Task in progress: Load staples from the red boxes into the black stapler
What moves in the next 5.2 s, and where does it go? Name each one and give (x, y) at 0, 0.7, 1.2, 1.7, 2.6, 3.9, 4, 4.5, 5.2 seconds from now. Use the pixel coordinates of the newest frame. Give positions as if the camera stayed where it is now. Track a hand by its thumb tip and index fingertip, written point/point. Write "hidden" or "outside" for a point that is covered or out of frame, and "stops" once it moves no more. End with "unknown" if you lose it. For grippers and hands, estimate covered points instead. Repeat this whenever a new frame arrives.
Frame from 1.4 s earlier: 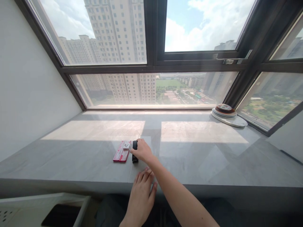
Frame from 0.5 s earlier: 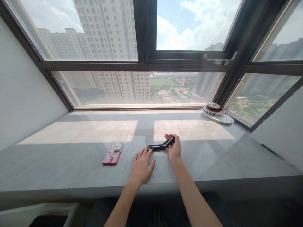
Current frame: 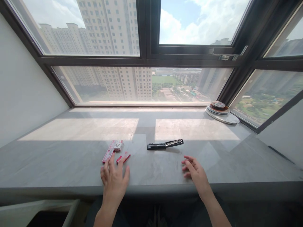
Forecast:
black stapler: (165, 145) (165, 145) (165, 145) (165, 145) (165, 149) (162, 150) (169, 149) (171, 153) (163, 155)
red staple box: (124, 158) (165, 160) (160, 160) (165, 162) (164, 161) (164, 161) (164, 161) (153, 160) (155, 170)
red staple box: (107, 156) (107, 156) (107, 156) (107, 156) (107, 156) (107, 156) (107, 156) (107, 156) (116, 163)
left hand: (127, 165)/(126, 158) (157, 166)/(158, 154) (157, 166)/(157, 154) (161, 169)/(161, 158) (154, 156)/(153, 152) (151, 157)/(153, 150) (153, 161)/(161, 153) (151, 168)/(154, 153) (120, 166)/(115, 154)
right hand: (186, 161)/(184, 158) (172, 158)/(172, 157) (165, 159)/(165, 159) (168, 167)/(168, 159) (157, 151)/(156, 148) (164, 149)/(162, 148) (169, 147)/(169, 145) (172, 151)/(170, 149) (166, 154)/(166, 149)

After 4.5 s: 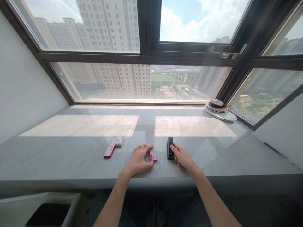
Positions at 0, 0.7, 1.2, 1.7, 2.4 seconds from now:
black stapler: (170, 148) (163, 151) stops
red staple box: (153, 154) (155, 160) stops
red staple box: (109, 151) (117, 157) (156, 154) (156, 158) (156, 158)
red staple box: (114, 141) (114, 141) (114, 141) (113, 140) (155, 155)
left hand: (151, 162)/(154, 148) (121, 161)/(115, 150) (157, 163)/(156, 148) (118, 141)/(120, 135) (157, 162)/(155, 148)
right hand: (171, 146)/(169, 144) (165, 149)/(165, 145) (165, 150)/(163, 147) stops

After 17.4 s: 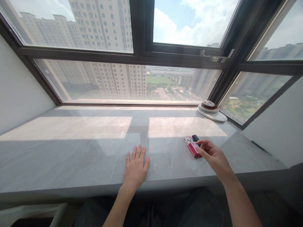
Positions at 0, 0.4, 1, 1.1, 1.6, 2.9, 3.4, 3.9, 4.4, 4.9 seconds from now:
black stapler: (196, 141) (191, 146) (161, 153) (165, 155) (165, 156) (153, 152) (160, 153) stops
red staple box: (194, 153) (186, 153) (144, 158) (141, 157) (153, 164) (153, 164) (153, 164) (150, 165) (151, 163) (147, 165)
red staple box: (194, 150) (186, 151) (144, 156) (141, 155) (125, 149) stops
red staple box: (195, 148) (187, 147) (144, 153) (140, 153) (115, 152) (112, 161) stops
small white box: (188, 140) (182, 141) (147, 142) stops
left hand: (148, 159)/(146, 148) (148, 159)/(147, 149) (147, 155)/(143, 146) (143, 154)/(140, 148) (121, 151)/(116, 149) (149, 169)/(149, 159) (145, 168)/(146, 159) (146, 170)/(146, 163) stops
right hand: (194, 149)/(195, 147) (190, 141)/(189, 146) (161, 147)/(160, 152) (165, 149)/(164, 154) (166, 151)/(165, 149) (152, 144)/(152, 143) (175, 153)/(173, 159) (156, 160)/(158, 167) (158, 157)/(159, 159) (144, 156)/(144, 156)

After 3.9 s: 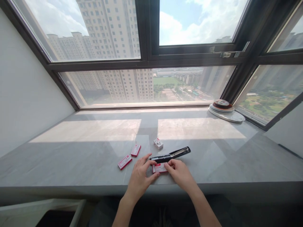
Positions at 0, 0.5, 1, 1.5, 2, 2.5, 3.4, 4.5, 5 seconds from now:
black stapler: (169, 156) (169, 156) (169, 156) (168, 156) (168, 157) (168, 157) (169, 157) (170, 156) (158, 157)
left hand: (156, 173)/(156, 165) (155, 173)/(155, 168) (156, 173)/(156, 166) (155, 174)/(156, 166) (154, 174)/(156, 169) (154, 174)/(155, 169) (154, 166)/(153, 173) (160, 166)/(158, 163) (164, 170)/(159, 166)
right hand: (166, 163)/(168, 171) (168, 160)/(170, 162) (154, 158)/(154, 159) (159, 167)/(157, 170) (161, 173)/(159, 173) (156, 170)/(158, 169) (172, 168)/(173, 172) (182, 155)/(183, 149) (155, 158)/(158, 154)

